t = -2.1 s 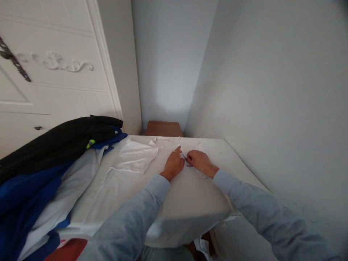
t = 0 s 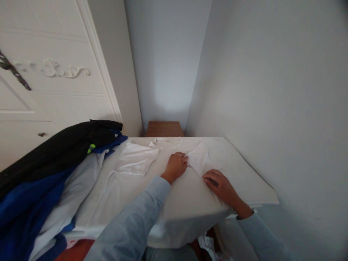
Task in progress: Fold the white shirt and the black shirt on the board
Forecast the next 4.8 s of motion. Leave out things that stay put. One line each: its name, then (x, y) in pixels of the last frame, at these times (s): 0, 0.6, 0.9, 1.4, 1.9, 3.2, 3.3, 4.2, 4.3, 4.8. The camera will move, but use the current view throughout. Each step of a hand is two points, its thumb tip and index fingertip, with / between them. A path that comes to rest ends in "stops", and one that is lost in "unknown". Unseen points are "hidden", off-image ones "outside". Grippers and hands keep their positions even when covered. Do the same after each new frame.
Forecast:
white T-shirt: (172, 191) (169, 194) (167, 191) (164, 190) (163, 191) (165, 191) (165, 191) (170, 192) (170, 195) (170, 209)
left hand: (185, 161)/(189, 160) (181, 163)/(180, 153) (155, 157)/(153, 150) (156, 156)/(153, 148) (156, 155)/(147, 147) unknown
right hand: (205, 179)/(202, 178) (205, 179)/(203, 180) (201, 167)/(203, 170) (158, 151)/(149, 144) (161, 148)/(153, 143) (217, 251)/(220, 250) (215, 254)/(219, 254) (221, 257)/(216, 237) outside/(216, 238) (237, 255)/(226, 245)

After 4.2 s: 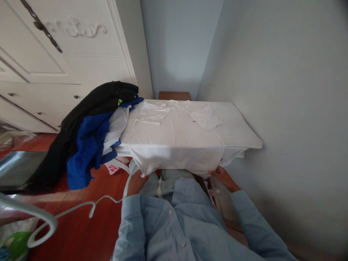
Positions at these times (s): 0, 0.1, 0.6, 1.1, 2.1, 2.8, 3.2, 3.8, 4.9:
white T-shirt: (177, 139) (177, 140) (177, 143) (175, 145) (181, 131) (181, 117) (178, 123) (178, 122) (177, 121)
right hand: (208, 172)/(207, 166) (208, 174)/(207, 167) (217, 167)/(213, 167) (211, 180)/(208, 179) (244, 136)/(243, 127) (215, 86)/(220, 90) (209, 95)/(213, 98) (205, 107)/(206, 104) (198, 121)/(197, 123)

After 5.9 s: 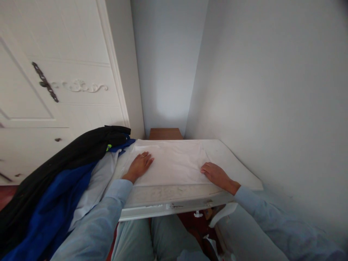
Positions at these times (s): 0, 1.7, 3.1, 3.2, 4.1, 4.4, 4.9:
white T-shirt: (172, 162) (177, 164) (165, 165) (165, 166) (208, 168) (217, 166) (217, 173)
left hand: (151, 159)/(151, 155) (153, 161)/(152, 156) (145, 164)/(142, 160) (144, 164)/(142, 159) (177, 166)/(174, 157) (212, 179)/(206, 169) (197, 164)/(192, 160)

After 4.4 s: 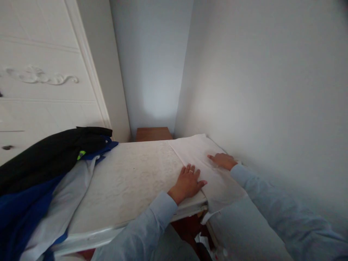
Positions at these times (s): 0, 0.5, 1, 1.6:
white T-shirt: (209, 167) (210, 173) (208, 174) (210, 171)
left hand: (206, 182)/(199, 171) (189, 166)/(183, 162) (194, 174)/(190, 164) (197, 185)/(191, 170)
right hand: (208, 156)/(214, 159) (190, 150)/(193, 146) (195, 144)/(201, 143) (217, 176)/(214, 167)

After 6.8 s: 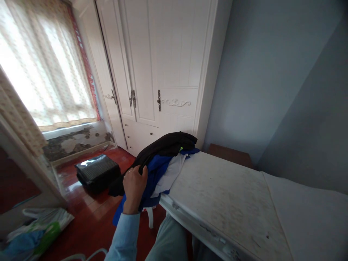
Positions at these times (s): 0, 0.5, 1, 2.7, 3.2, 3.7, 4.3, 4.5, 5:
black collared shirt: (150, 154) (142, 167) (209, 198) (233, 215) (230, 228) (248, 236) (231, 224) (235, 211) (226, 216)
left hand: (144, 167)/(141, 167) (166, 163)/(169, 166) (223, 246)/(225, 244) (143, 168)/(136, 171) unknown

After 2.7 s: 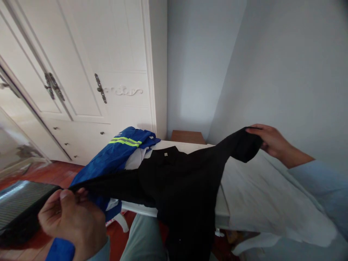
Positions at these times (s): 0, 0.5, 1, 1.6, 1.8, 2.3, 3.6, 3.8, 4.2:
black collared shirt: (185, 194) (191, 199) (199, 202) (190, 197) (191, 185) (187, 191) (184, 192) stops
right hand: (245, 130)/(248, 130) (274, 149)/(278, 150) (234, 156)/(226, 147) (216, 151)/(214, 153) (215, 139)/(213, 140) (202, 156)/(199, 152) (257, 173)/(252, 169) (261, 164)/(256, 164) (261, 172)/(255, 171)

